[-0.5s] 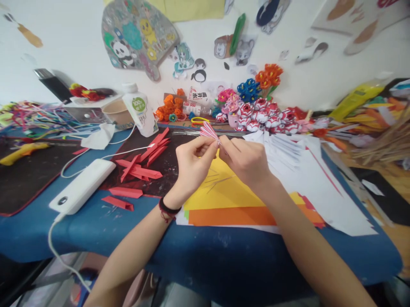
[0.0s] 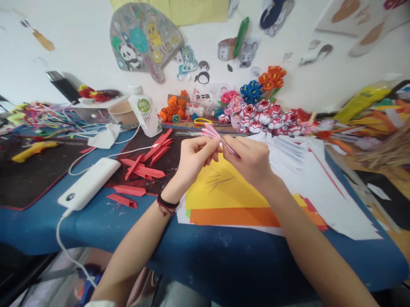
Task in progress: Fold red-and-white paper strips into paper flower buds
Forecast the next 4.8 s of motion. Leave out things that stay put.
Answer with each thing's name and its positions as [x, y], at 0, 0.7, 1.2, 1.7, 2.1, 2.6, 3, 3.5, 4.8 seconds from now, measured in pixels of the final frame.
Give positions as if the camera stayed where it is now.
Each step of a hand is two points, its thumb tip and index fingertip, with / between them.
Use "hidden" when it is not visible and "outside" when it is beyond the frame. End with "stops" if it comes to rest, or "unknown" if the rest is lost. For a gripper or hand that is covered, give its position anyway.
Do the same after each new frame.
left hand: [223, 138]/[221, 152] [230, 140]/[220, 149] [226, 139]/[214, 150] [226, 141]/[216, 149] [227, 140]/[218, 148] [228, 140]/[218, 149] [222, 136]/[209, 148] [226, 149]/[224, 150] [233, 148]/[228, 151]
right hand: [226, 143]/[221, 145] [226, 142]/[219, 146] [223, 143]/[215, 149] [224, 138]/[224, 156] [223, 141]/[221, 154] [223, 141]/[223, 156] [226, 141]/[224, 148] [226, 153]/[225, 151] [226, 146]/[227, 131]

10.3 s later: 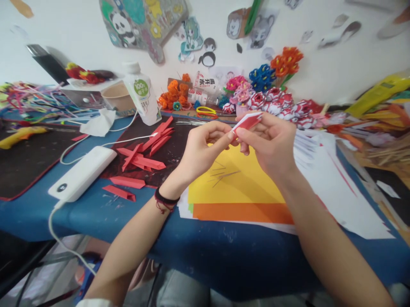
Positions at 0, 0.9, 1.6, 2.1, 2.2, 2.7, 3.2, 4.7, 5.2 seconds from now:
bundle of folded red-and-white paper strips: [237, 130] [238, 128] [232, 133] [233, 138] [233, 138] [233, 139] [229, 139] [229, 127] [226, 128]
left hand: [246, 133]/[236, 137] [241, 131]/[233, 135] [234, 134]/[228, 138] [232, 139]/[228, 142] [232, 139]/[228, 143] [229, 140]/[229, 142] [224, 139]/[221, 143] [227, 127]/[227, 130] [234, 137]/[219, 127]
right hand: [236, 131]/[238, 122] [236, 130]/[238, 123] [235, 137]/[233, 129] [237, 140]/[232, 141] [237, 142]/[232, 143] [238, 142]/[233, 142] [235, 140]/[223, 124] [228, 133]/[230, 118] [222, 140]/[216, 127]

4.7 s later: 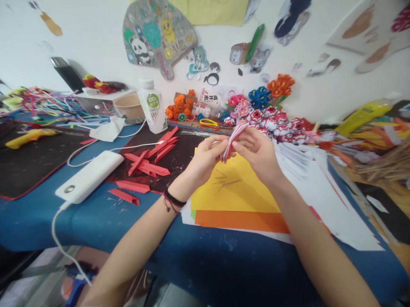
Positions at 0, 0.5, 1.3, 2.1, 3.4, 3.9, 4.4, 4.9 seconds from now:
left hand: [231, 140]/[230, 142] [236, 149]/[223, 139] [227, 149]/[226, 142] [221, 142]/[223, 134] [229, 144]/[223, 140] [229, 143]/[221, 138] [225, 144]/[219, 131] [224, 140]/[216, 137]
right hand: [231, 145]/[233, 132] [226, 151]/[220, 139] [237, 149]/[235, 143] [239, 148]/[239, 136] [244, 139]/[246, 126] [244, 142]/[245, 125] [239, 146]/[243, 137] [228, 152]/[226, 150]

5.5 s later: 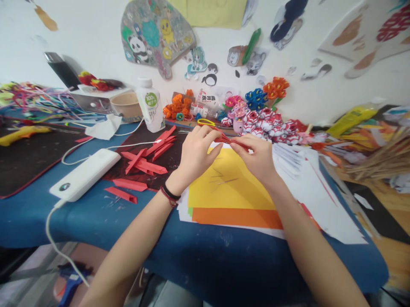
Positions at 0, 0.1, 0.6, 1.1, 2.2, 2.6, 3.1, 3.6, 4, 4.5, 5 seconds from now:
bundle of folded red-and-white paper strips: [229, 141] [231, 139] [230, 133] [231, 135] [226, 131] [227, 133] [229, 133] [230, 136] [226, 143] [219, 148] [217, 151]
left hand: [220, 143]/[221, 141] [219, 141]/[220, 140] [217, 134]/[214, 131] [223, 141]/[217, 138] [213, 133]/[216, 130] [212, 133]/[215, 134] [218, 135]/[221, 135] [215, 133]/[214, 132] [213, 137]/[213, 136] [217, 138]/[216, 141] [221, 141]/[218, 146]
right hand: [232, 143]/[227, 143] [233, 144]/[229, 139] [240, 142]/[239, 130] [240, 143]/[237, 132] [237, 139]/[237, 140] [236, 142]/[239, 147] [235, 141]/[236, 142] [247, 139]/[240, 134] [239, 145]/[234, 145] [224, 154]/[223, 143] [219, 153]/[218, 133]

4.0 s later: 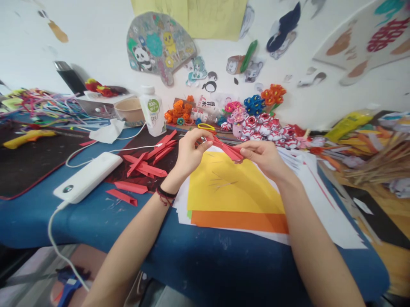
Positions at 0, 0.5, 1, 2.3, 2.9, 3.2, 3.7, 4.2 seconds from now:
bundle of folded red-and-white paper strips: [224, 148] [218, 152] [216, 155] [216, 156] [218, 158] [217, 157] [220, 156] [221, 157]
left hand: [212, 142]/[212, 141] [215, 143]/[215, 145] [220, 146]/[217, 150] [219, 145]/[215, 147] [220, 145]/[216, 148] [218, 145]/[215, 148] [222, 149]/[216, 150] [223, 165]/[222, 151]
right hand: [237, 149]/[232, 149] [222, 157]/[222, 148] [218, 157]/[217, 138] [219, 158]/[218, 144] [219, 159]/[217, 151] [220, 158]/[215, 154] [222, 156]/[222, 156] [222, 158]/[221, 157]

